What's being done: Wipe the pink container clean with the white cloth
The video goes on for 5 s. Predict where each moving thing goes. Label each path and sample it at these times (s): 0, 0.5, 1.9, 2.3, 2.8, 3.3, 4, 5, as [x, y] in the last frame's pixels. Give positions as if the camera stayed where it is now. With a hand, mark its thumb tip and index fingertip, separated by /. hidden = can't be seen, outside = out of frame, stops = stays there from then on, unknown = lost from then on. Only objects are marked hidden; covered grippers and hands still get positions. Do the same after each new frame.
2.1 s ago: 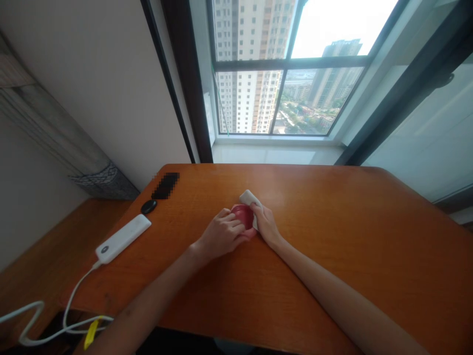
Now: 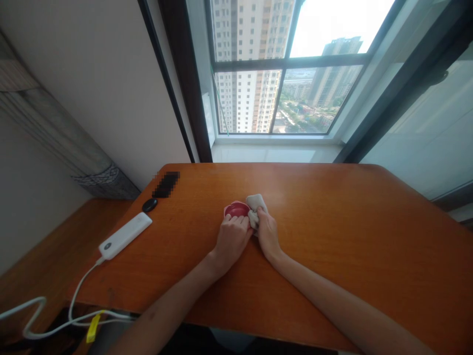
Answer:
pink faceted container: [236, 211] [235, 214] [274, 201] stops
white cloth: [256, 207] [251, 227] [341, 274] [261, 252] [267, 248] stops
left hand: [251, 227]/[248, 229] [235, 230]/[235, 236] [265, 210]/[272, 199] [244, 206]/[250, 204] [263, 226]/[259, 229] [248, 223]/[257, 221] [248, 217]/[255, 211] [241, 215]/[248, 203]
right hand: [259, 206]/[257, 222] [251, 226]/[241, 225] [324, 284]/[319, 252] [267, 275]/[251, 250] [309, 192]/[301, 188] [297, 199]/[292, 193] [293, 203]/[288, 192] [290, 203]/[286, 191]

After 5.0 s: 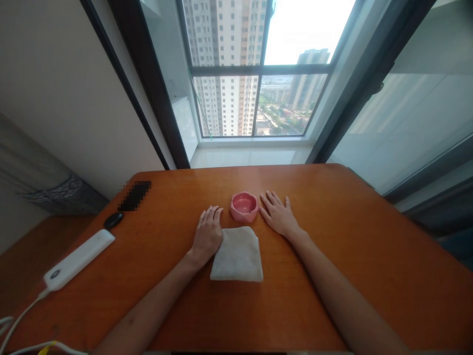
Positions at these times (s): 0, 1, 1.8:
pink faceted container: [244, 207] [332, 201] [341, 203]
white cloth: [238, 254] [238, 254] [385, 249]
right hand: [262, 206]/[259, 195] [328, 199]/[339, 190] [348, 248]/[345, 230]

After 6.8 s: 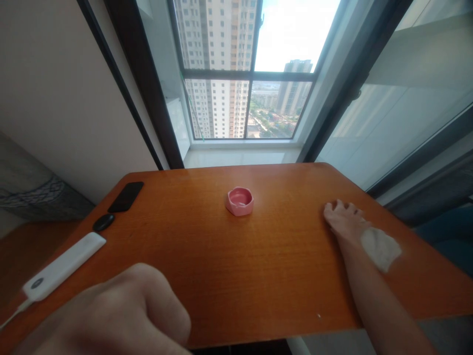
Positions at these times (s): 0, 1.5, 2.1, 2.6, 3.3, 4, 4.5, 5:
right hand: [331, 202]/[337, 201] [269, 196]/[275, 188] [269, 196]/[275, 188] unknown

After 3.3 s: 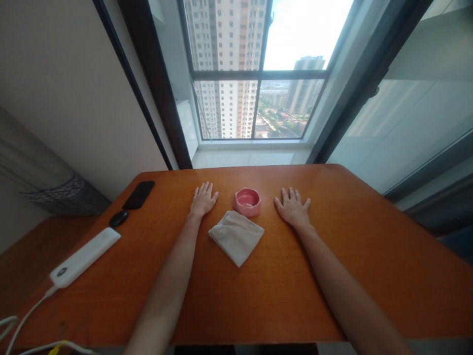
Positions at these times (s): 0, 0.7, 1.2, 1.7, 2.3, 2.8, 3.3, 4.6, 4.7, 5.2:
white cloth: [236, 237] [236, 237] [236, 237] [236, 237] [236, 237] [236, 237] [229, 235] [245, 197] [242, 198] [247, 202]
left hand: [217, 192]/[212, 184] [217, 193]/[212, 184] [217, 196]/[212, 186] [217, 199]/[213, 188] stops

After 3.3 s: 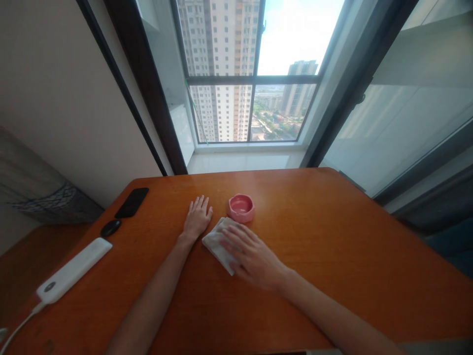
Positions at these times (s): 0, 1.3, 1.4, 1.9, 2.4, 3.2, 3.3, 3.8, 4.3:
pink faceted container: [241, 208] [241, 208] [241, 208] [241, 208] [240, 208] [236, 239] [236, 241] stops
white cloth: [222, 243] [239, 203] [237, 205] [241, 208] [236, 221] [252, 227] [253, 228] [253, 229] [243, 263]
left hand: [210, 208]/[208, 198] [211, 208]/[210, 198] [211, 208]/[210, 198] [211, 208]/[210, 199] [225, 217]/[230, 203] [241, 254]/[235, 222] [240, 259]/[237, 225] [239, 264]/[238, 229] [235, 246]/[237, 223]
right hand: [237, 256]/[225, 234] [237, 223]/[229, 205] [238, 222]/[231, 198] [238, 218]/[236, 215] [237, 225]/[238, 223] [246, 222]/[240, 229] [246, 223]/[241, 230] [247, 223]/[243, 232] [247, 223]/[240, 233]

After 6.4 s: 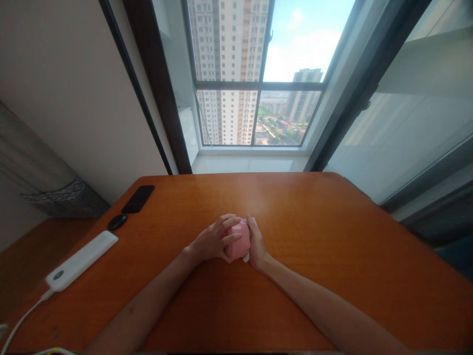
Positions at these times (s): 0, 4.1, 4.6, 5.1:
right hand: [248, 215]/[236, 228] [246, 218]/[239, 239] [247, 217]/[241, 239] [247, 216]/[235, 233]

